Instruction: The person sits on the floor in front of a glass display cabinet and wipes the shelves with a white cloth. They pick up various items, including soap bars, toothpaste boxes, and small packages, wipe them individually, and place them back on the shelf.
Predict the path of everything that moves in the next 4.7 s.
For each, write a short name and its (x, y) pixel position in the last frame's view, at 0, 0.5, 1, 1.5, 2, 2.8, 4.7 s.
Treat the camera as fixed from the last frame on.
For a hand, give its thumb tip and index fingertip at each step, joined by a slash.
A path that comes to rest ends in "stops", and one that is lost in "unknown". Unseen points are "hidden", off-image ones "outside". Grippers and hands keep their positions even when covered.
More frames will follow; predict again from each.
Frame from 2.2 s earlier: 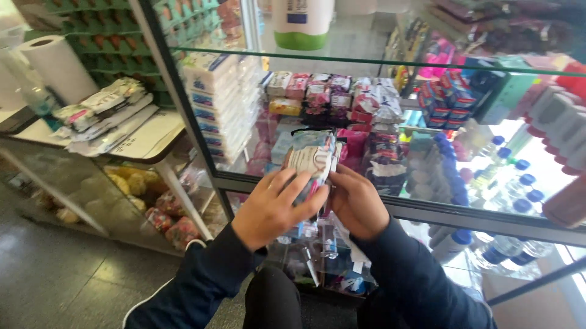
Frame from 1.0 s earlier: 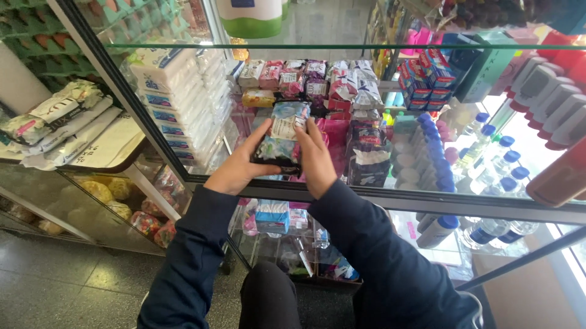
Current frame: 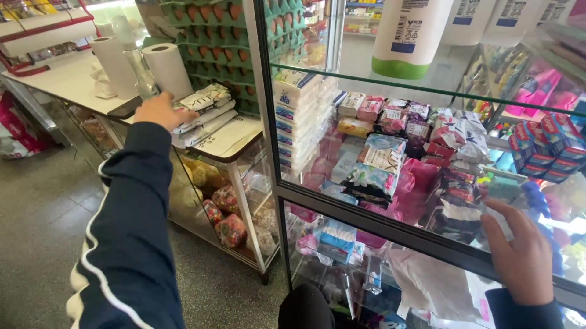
white floral Lux soap pack: (200, 99) (223, 169) (407, 276) (433, 186) (420, 183) (427, 188) (427, 188)
white Rexona soap packs: (207, 122) (207, 122) (207, 122) (207, 122) (207, 122) (207, 122) (383, 248)
left hand: (197, 116)/(172, 102) (210, 196)/(200, 166) outside/(394, 268) (387, 210)/(360, 156) (388, 161)/(379, 140) (357, 165)/(358, 141) unknown
right hand: (485, 216)/(486, 205) (494, 232)/(487, 223) (418, 287)/(406, 270) (439, 183)/(443, 184) (416, 180)/(435, 167) (430, 182)/(437, 159) (421, 305)/(396, 243)

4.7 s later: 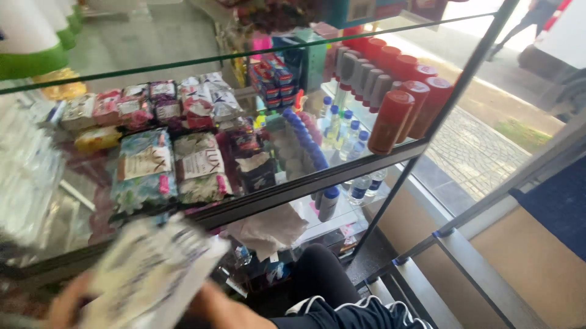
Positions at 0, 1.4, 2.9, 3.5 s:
white Rexona soap packs: (156, 274) (255, 158) (250, 148) (251, 149)
right hand: (183, 323)/(160, 262) (265, 164)/(262, 143) (249, 155)/(243, 131) outside/(278, 317)

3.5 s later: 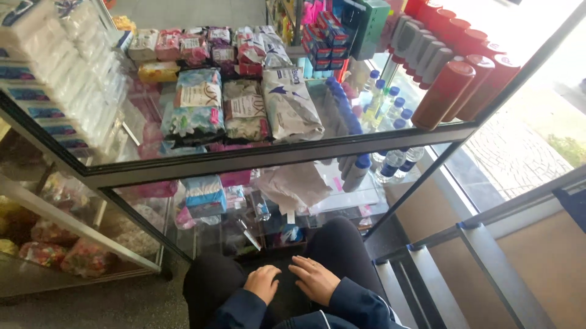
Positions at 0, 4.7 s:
left hand: (276, 281)/(280, 273) (282, 280)/(287, 282)
right hand: (298, 280)/(290, 264) (289, 283)/(285, 282)

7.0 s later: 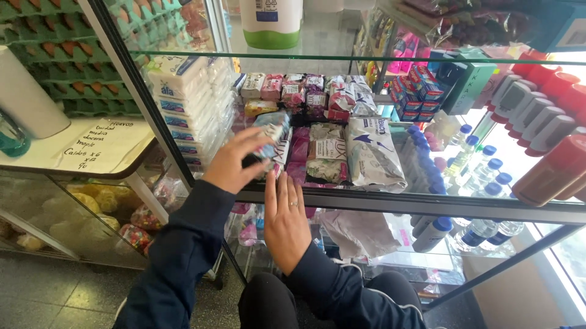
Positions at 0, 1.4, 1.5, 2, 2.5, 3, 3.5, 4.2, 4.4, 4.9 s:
blue floral Lux soap packs: (270, 139) (274, 140) (272, 138) (259, 142) (256, 143) (256, 137) stops
white floral Lux soap pack: (328, 153) (328, 153) (328, 153) (328, 153) (328, 153) (297, 143) stops
white Rexona soap packs: (374, 153) (374, 153) (374, 153) (374, 153) (374, 153) (374, 153) (374, 153) (353, 154) (344, 150) (339, 148)
left hand: (269, 164)/(273, 141) (273, 181)/(278, 149) (270, 183)/(274, 148) (266, 168)/(238, 121) (263, 176)/(246, 130) (262, 155)/(266, 158) (260, 172)/(277, 157) (336, 183)/(346, 159) (325, 179)/(334, 153) (326, 184)/(320, 152)
right hand: (276, 205)/(269, 172) (255, 149)/(282, 129) (258, 137)/(285, 125) (270, 127)/(279, 123) (276, 161)/(290, 139) (279, 168)/(280, 146) (310, 175)/(303, 150) (365, 158)/(370, 139) (353, 155)/(353, 137) (348, 157)/(340, 140)

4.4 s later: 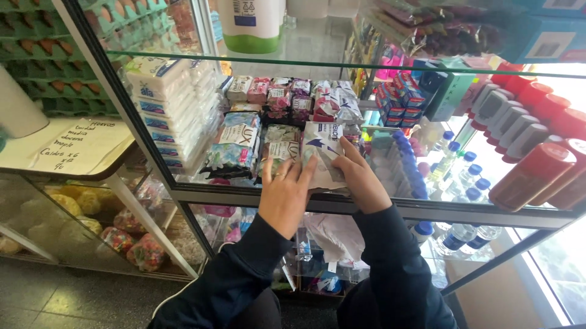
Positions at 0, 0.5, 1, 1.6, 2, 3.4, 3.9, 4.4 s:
clear bag of colored sticks: (435, 32) (435, 32) (435, 32) (435, 32) (435, 32) (435, 32) (445, 10) (448, 25)
left hand: (305, 183)/(314, 157) (307, 188)/(300, 156) (299, 185)/(303, 157) (281, 183)/(266, 157) (263, 182)/(264, 157) (447, 85)/outside (437, 42)/outside (411, 49)/(433, 5)
right hand: (332, 160)/(334, 143) (328, 162)/(320, 145) (329, 172)/(327, 161) (323, 164)/(333, 135) (331, 164)/(343, 134) unknown

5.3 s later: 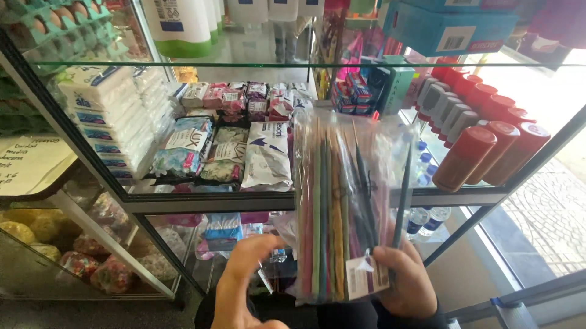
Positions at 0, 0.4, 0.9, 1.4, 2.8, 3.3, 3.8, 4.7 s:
clear bag of colored sticks: (348, 206) (336, 258) (353, 258) (349, 172) (323, 153) (325, 155) (351, 186) (357, 11)
left hand: (275, 242)/(284, 240) (326, 274)/(318, 243) (348, 288)/(329, 254) (348, 192)/(310, 166) (300, 192)/(312, 179) (308, 188)/(326, 175) (366, 232)/(377, 211) (324, 20)/outside
right hand: (376, 245)/(363, 217) (352, 289)/(351, 262) (358, 279)/(368, 258) (369, 187)/(375, 170) (333, 201)/(344, 158) (330, 210)/(343, 152) (362, 233)/(377, 209) (375, 273)/(395, 236)

